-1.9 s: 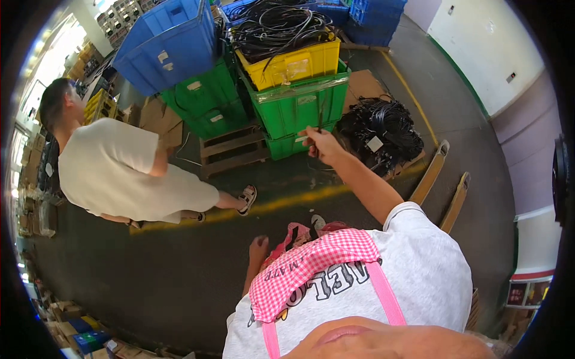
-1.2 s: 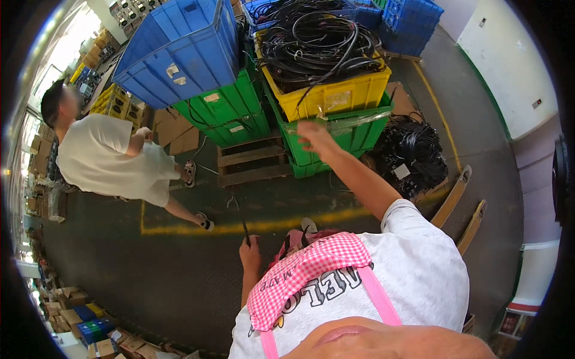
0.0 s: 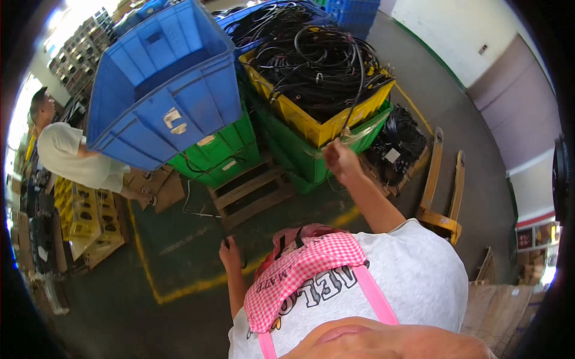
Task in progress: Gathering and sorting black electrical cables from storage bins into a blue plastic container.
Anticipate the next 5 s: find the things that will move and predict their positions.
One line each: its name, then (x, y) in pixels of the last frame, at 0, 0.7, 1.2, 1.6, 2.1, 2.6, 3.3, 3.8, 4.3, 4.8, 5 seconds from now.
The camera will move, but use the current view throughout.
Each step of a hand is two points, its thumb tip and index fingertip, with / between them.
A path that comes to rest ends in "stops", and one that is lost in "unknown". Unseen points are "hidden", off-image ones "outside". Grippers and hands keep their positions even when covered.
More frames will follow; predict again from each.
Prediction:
short black cable: (226, 241) (246, 225) (241, 233) (243, 216) (239, 218) (241, 222) (208, 234) (172, 272) (129, 248) (124, 207) (150, 199)
long curved black cable: (362, 83) (362, 83) (357, 36) (345, 22) (347, 21) (367, 27) hidden hidden hidden hidden hidden
left hand: (231, 238)/(235, 239) (249, 234)/(248, 238) (245, 240)/(243, 245) (246, 226)/(241, 233) (243, 227)/(240, 234) (245, 231)/(243, 238) (212, 246)/(211, 249) (174, 276)/(176, 276) (130, 256)/(134, 255) (122, 233)/(123, 235) (125, 218)/(124, 219)
right hand: (337, 141)/(328, 146) (300, 112)/(300, 114) (356, 40)/(358, 31) (343, 32)/(342, 11) (351, 28)/(346, 14) (366, 29)/(365, 25) (298, 88)/(298, 78) (187, 251)/(183, 249) (130, 244)/(125, 239) (129, 206)/(135, 205) (165, 222)/(170, 227)

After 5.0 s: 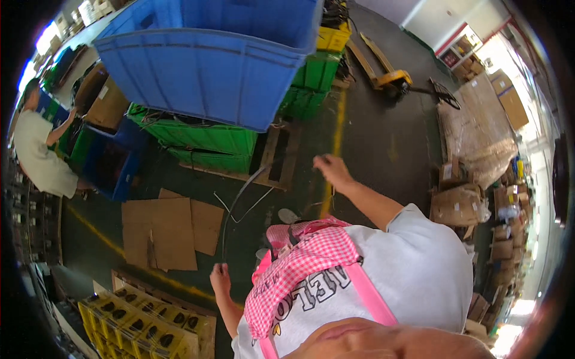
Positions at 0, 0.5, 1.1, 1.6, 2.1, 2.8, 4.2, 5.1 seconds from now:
short black cable: (230, 211) (393, 115) (364, 131) (325, 93) (332, 80) (327, 97) (330, 180) (309, 173)
left hand: (225, 263)/(223, 267) (311, 169)/(312, 170) (324, 115)/(335, 112) (315, 87)/(322, 84) (323, 76)/(322, 72) (314, 99)/(313, 94) (348, 222)/(342, 204) (310, 200)/(304, 182)
right hand: (316, 160)/(317, 167) (397, 121)/(387, 119) (390, 135)/(385, 135) (366, 58)/(363, 57) (352, 20)/(350, 23) (344, 33)/(339, 37) (242, 18)/(238, 19) unknown

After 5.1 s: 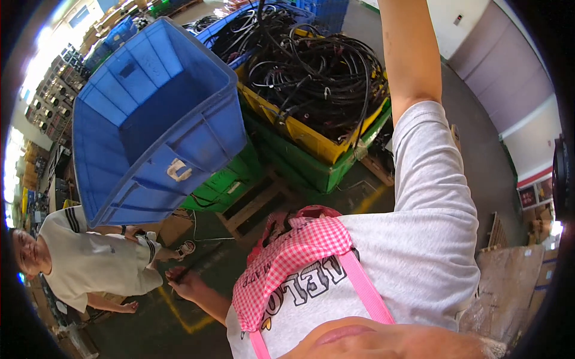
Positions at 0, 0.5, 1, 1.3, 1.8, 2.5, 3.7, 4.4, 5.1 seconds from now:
short black cable: (187, 269) (188, 270) (195, 273) (207, 261) (215, 253) (229, 277) (231, 265) (235, 269) (235, 264)
black cable with split wire ends: hidden hidden hidden (415, 55) (303, 26) (250, 51) hidden hidden hidden
left hand: (167, 284)/(167, 273) (167, 285)/(170, 276) (173, 285)/(176, 277) (179, 275)/(181, 267) (187, 265)/(190, 255) (206, 293)/(208, 285) (202, 275)/(205, 272) (211, 279)/(216, 277) (211, 270)/(217, 268)

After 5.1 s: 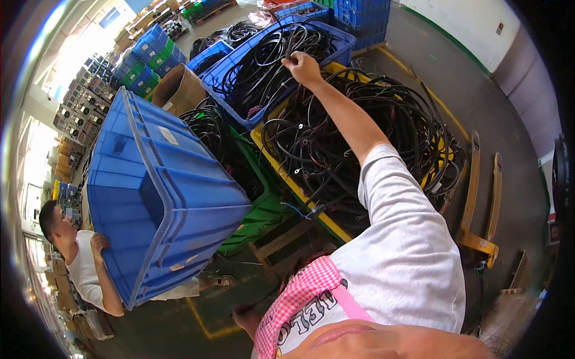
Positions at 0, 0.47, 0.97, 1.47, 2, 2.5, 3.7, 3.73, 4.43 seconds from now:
short black cable: (255, 303) (249, 290) (245, 295) (254, 288) (248, 282) (259, 297) (237, 290) (236, 291) (237, 297)
black cable with pink connectors: (291, 57) (320, 24) (290, 30) (361, 1) (320, 57) (280, 71) (149, 115) (150, 122) (308, 32)
left hand: (233, 306)/(239, 306) (234, 287)/(238, 288) (233, 292)/(237, 292) (241, 285)/(243, 284) (238, 281)/(241, 281) (248, 298)/(248, 296) (227, 288)/(229, 284) (227, 288)/(228, 284) (229, 294)/(230, 290)
right hand: (283, 62)/(292, 62) (307, 39)/(318, 42) outside unknown

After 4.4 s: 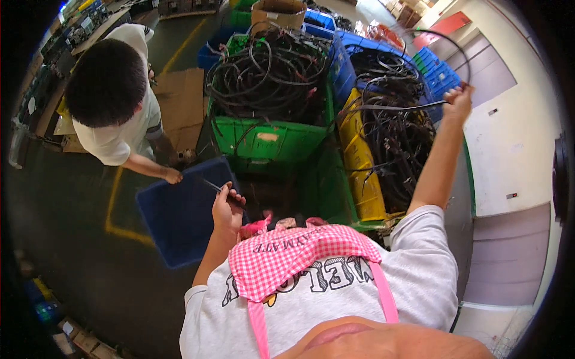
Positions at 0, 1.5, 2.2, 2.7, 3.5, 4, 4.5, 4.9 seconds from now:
short black cable: (230, 197) (218, 245) (225, 235) (241, 155) (206, 145) (179, 227) (167, 281) (179, 289)
bundle of black cables: hidden (219, 133) (268, 124) (263, 134) (247, 138) (233, 187) (248, 207) (230, 203)
left hand: (224, 187)/(229, 184) (202, 240)/(203, 236) (207, 229)/(208, 226) (235, 129)/(246, 132) (229, 166)/(232, 166) (204, 268)/(205, 260) (188, 302)/(192, 297) (197, 303)/(200, 300)
right hand: (469, 85)/(460, 85) (215, 124)/(229, 126) (270, 118)/(265, 124) (272, 149)/(275, 156) (266, 129)/(259, 141) (260, 131)/(251, 133) (257, 176)/(251, 182) (262, 118)/(252, 122)

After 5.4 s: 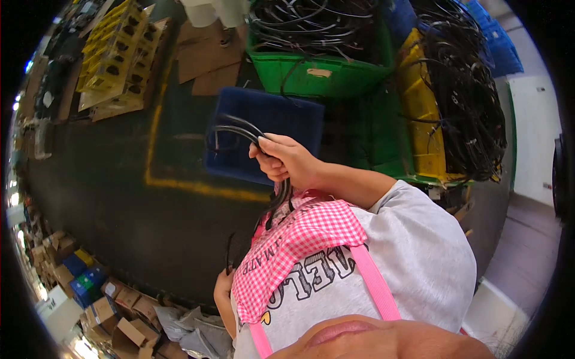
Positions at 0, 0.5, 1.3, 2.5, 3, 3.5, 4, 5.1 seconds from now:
short black cable: (228, 256) (222, 255) (223, 247) (206, 168) (210, 178) (224, 201) (203, 212) (196, 311)
bundle of black cables: (280, 175) (303, 176) (318, 174) (255, 137) (233, 145) (219, 146) (189, 165) (227, 252)
left hand: (235, 268)/(233, 265) (241, 261)/(235, 255) (247, 256)/(240, 249) (220, 181)/(222, 173) (227, 188)/(226, 183) (238, 224)/(239, 213) (215, 224)/(218, 209) (166, 329)/(163, 317)
right hand: (264, 138)/(257, 157) (298, 117)/(287, 135) (325, 116)/(317, 137) (251, 73)/(232, 80) (239, 95)/(221, 99) (219, 119)/(207, 105) (216, 116)/(208, 124) (261, 126)/(251, 121)

